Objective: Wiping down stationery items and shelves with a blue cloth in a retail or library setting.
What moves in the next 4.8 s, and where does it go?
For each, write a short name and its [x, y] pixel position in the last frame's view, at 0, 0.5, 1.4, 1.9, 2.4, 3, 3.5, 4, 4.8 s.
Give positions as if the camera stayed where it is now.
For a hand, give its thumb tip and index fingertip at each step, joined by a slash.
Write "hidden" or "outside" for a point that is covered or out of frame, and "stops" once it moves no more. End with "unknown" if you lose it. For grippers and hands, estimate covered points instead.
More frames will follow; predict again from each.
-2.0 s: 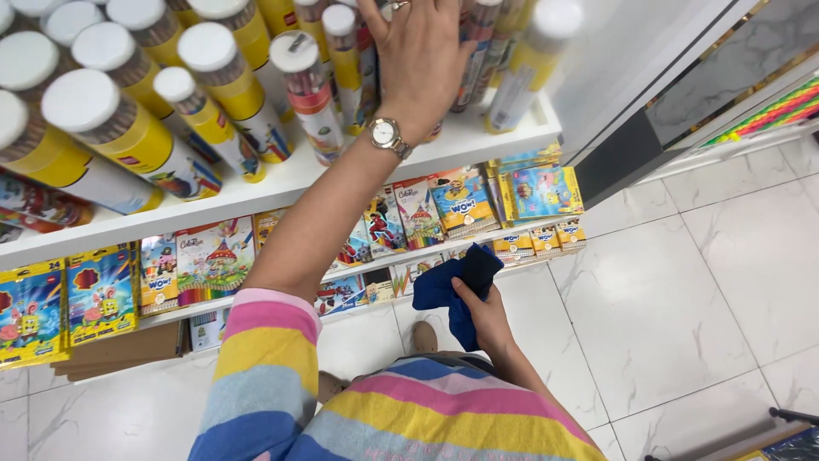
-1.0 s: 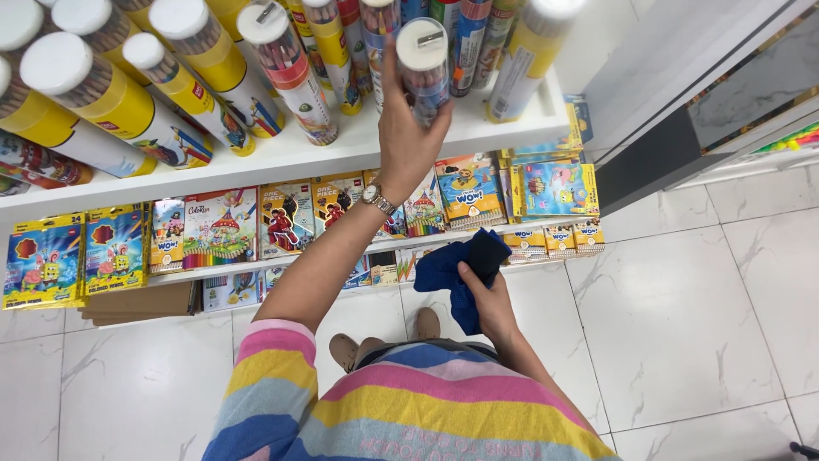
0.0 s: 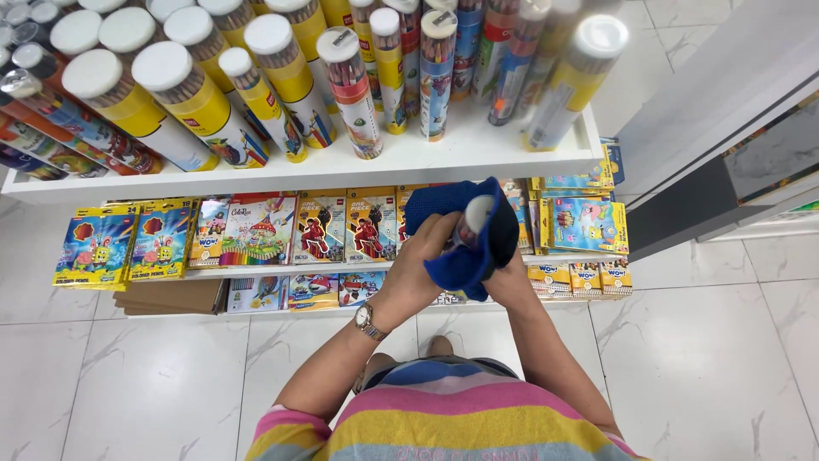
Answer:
blue cloth: [458, 237] [501, 269] [495, 259] [512, 271] [490, 275] [502, 259] [493, 197] [495, 253] [519, 262]
blue pencil tube with sharpener lid: [471, 224] [482, 229] [471, 118] [496, 65] [480, 78] stops
blue pencil tube with sharpener lid: [435, 74] [435, 74] [435, 74] [435, 74] [449, 67] [442, 99] [502, 203] [500, 234] [507, 216]
left hand: [462, 261]/[461, 215] [497, 279]/[481, 207] [491, 150]/[459, 111] [503, 96]/[469, 49] [496, 107]/[460, 63] [456, 132]/[419, 94] [461, 256]/[467, 207] [487, 276]/[481, 223] [519, 261]/[491, 210]
right hand: [464, 253]/[474, 224] [506, 267]/[479, 244] [495, 246]/[495, 235] [515, 259]/[513, 256] [495, 263]/[492, 259] [514, 263]/[512, 250] [476, 223]/[492, 200] [518, 260]/[502, 240] [524, 256]/[511, 239]

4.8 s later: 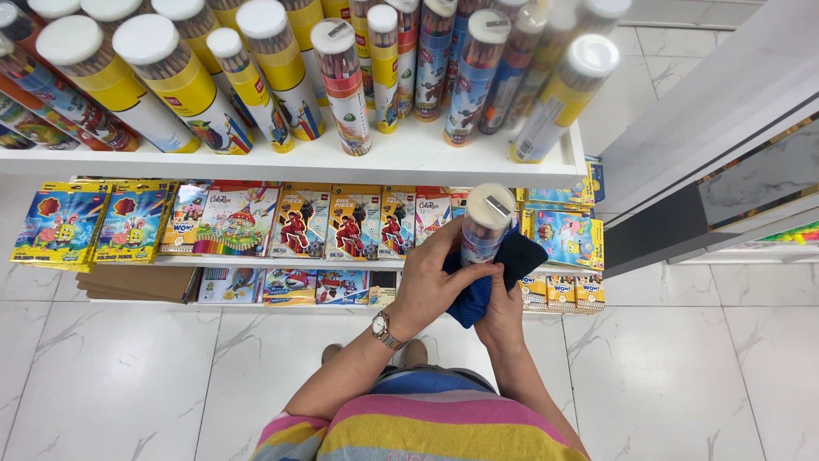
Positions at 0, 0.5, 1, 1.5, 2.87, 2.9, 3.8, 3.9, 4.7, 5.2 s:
blue cloth: [496, 273] [503, 284] [522, 294] [525, 303] [573, 264] [562, 268] [568, 145] [561, 148] [595, 176] [429, 256]
blue pencil tube with sharpener lid: [485, 227] [479, 211] [410, 84] [416, 89] [416, 110] stops
yellow pencil tube with white lid: [561, 100] [561, 100] [561, 100] [561, 100] [543, 272] [535, 273] [323, 339] [318, 337] [326, 345] [313, 347]
left hand: [495, 272]/[471, 219] [495, 260]/[470, 209] [436, 114]/[392, 77] [440, 125]/[393, 90] [515, 323]/[517, 276] [508, 330]/[513, 284] [345, 387]/[333, 332] [344, 386]/[333, 335] [345, 385]/[335, 323] [338, 390]/[323, 333]
right hand: [501, 267]/[490, 250] [499, 276]/[506, 258] [526, 285]/[529, 271] [529, 292]/[530, 281] [550, 287]/[577, 254] [544, 294]/[563, 257] [503, 145]/[522, 130] [498, 149]/[517, 138] [570, 155]/[590, 137] [446, 232]/[444, 214]

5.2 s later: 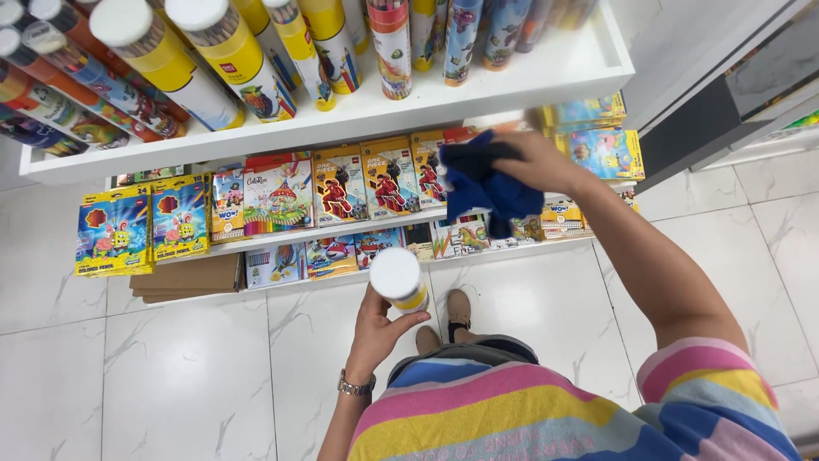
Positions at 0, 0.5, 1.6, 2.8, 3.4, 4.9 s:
blue cloth: [486, 182] [450, 112] [416, 248] [611, 226] [748, 110] outside
yellow pencil tube with white lid: [401, 282] [376, 293] [400, 250] [561, 75] outside [579, 13]
yellow pencil tube with white lid: [576, 13] [576, 13] [576, 13] [576, 13] [576, 13] outside
left hand: [427, 318]/[400, 273] [410, 323]/[388, 294] [411, 288]/[393, 258] [581, 136]/[542, 100] [588, 42]/[540, 18] [591, 40]/[535, 22]
right hand: [501, 154]/[495, 138] [455, 145]/[450, 118] [407, 279]/[403, 248] [626, 210]/[612, 202] [749, 100]/[743, 87] outside

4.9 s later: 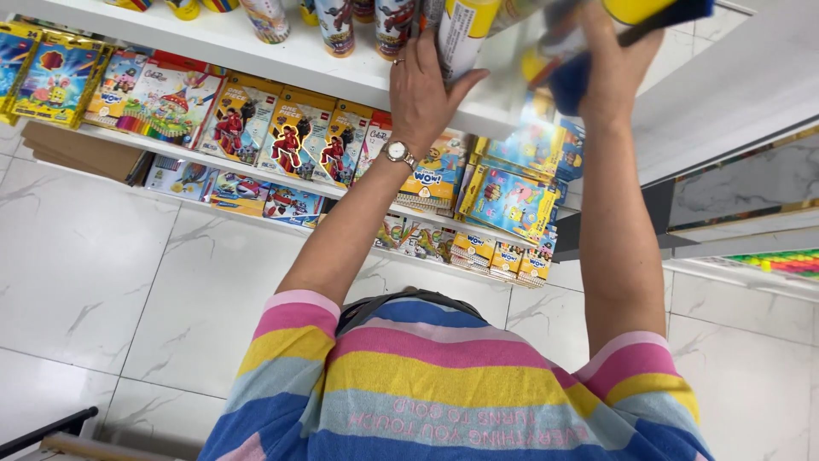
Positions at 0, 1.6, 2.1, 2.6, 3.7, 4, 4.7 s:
blue cloth: [589, 70] [625, 150] [605, 184] [599, 177] [519, 209] [514, 258] [636, 274]
yellow pencil tube with white lid: [595, 28] [654, 139] [623, 169] [618, 162] [536, 131] [545, 172] [535, 200]
right hand: [589, 15]/outside [607, 141]/[645, 142] [569, 169]/[627, 154] [573, 171]/[609, 155] [494, 216]/[497, 197] [494, 251]/[512, 221] [619, 256]/[630, 235]

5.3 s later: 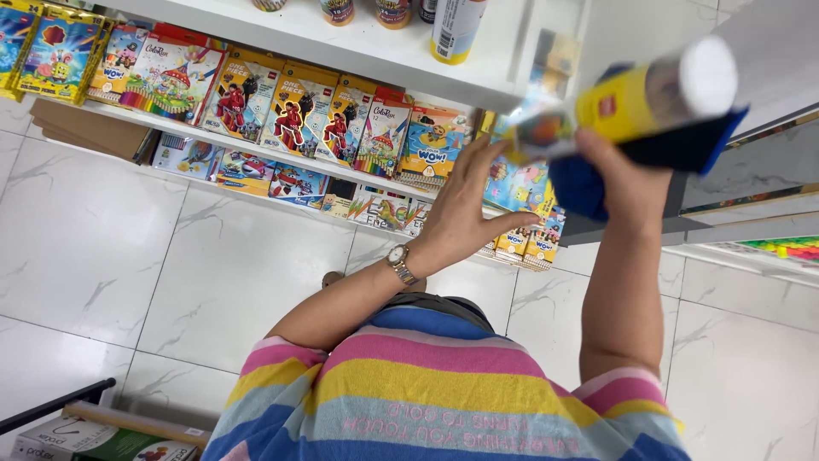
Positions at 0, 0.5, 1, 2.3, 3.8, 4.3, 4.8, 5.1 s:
blue cloth: [627, 160] [616, 130] [607, 105] [516, 260] [422, 332] [459, 309] [512, 341] [535, 364]
yellow pencil tube with white lid: [621, 106] hidden hidden [505, 12] stops
blue and yellow SpongeBob pencil pack: [518, 183] [518, 183] [518, 183] [460, 247] [366, 327] [411, 373] outside [515, 390]
left hand: [530, 222]/[500, 142] [447, 246]/[430, 209] [493, 215]/[490, 229] [456, 294]/[462, 270] [331, 292]/[349, 274] [397, 342]/[394, 322] [430, 381]/[428, 359] [452, 322]/[450, 303]

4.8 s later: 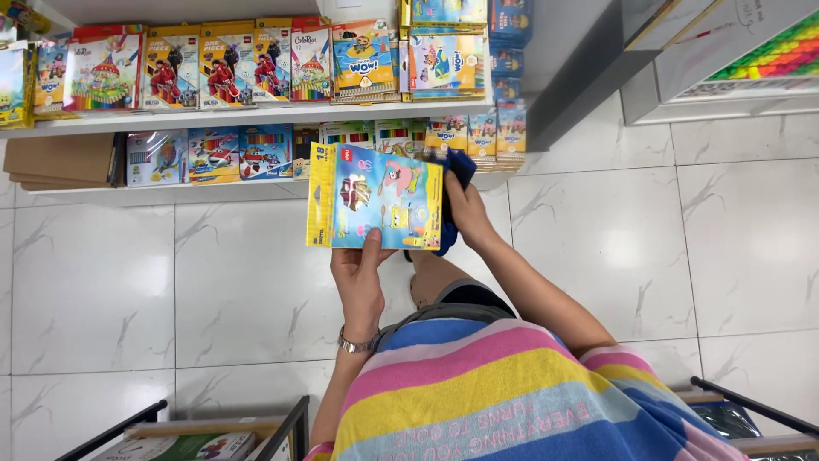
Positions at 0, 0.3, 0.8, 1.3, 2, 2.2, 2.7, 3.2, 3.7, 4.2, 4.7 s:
blue cloth: [454, 192] [491, 216] [581, 144] [585, 83] [503, 21] [506, 25] [528, 30] outside outside outside outside
blue and yellow SpongeBob pencil pack: [376, 197] [400, 158] [458, 46] [469, 18] outside outside outside outside outside outside hidden
blue and yellow SpongeBob pencil pack: [448, 12] [448, 12] [448, 12] [448, 12] outside [454, 1] outside outside [449, 13] [476, 47] outside
left hand: [371, 229]/[367, 214] [388, 187]/[387, 176] [438, 84]/[438, 84] [430, 84]/[444, 98] [436, 100]/[441, 116] [445, 96]/[447, 109] [494, 5]/[486, 6] [478, 18]/[472, 12] [506, 54]/[489, 47] [523, 46]/[506, 34] [491, 9]/outside
right hand: [443, 177]/[433, 177] [500, 188]/[493, 191] [602, 119]/[595, 117] [603, 41]/[588, 55] [477, 2]/outside [486, 3]/[487, 5] outside outside outside outside outside

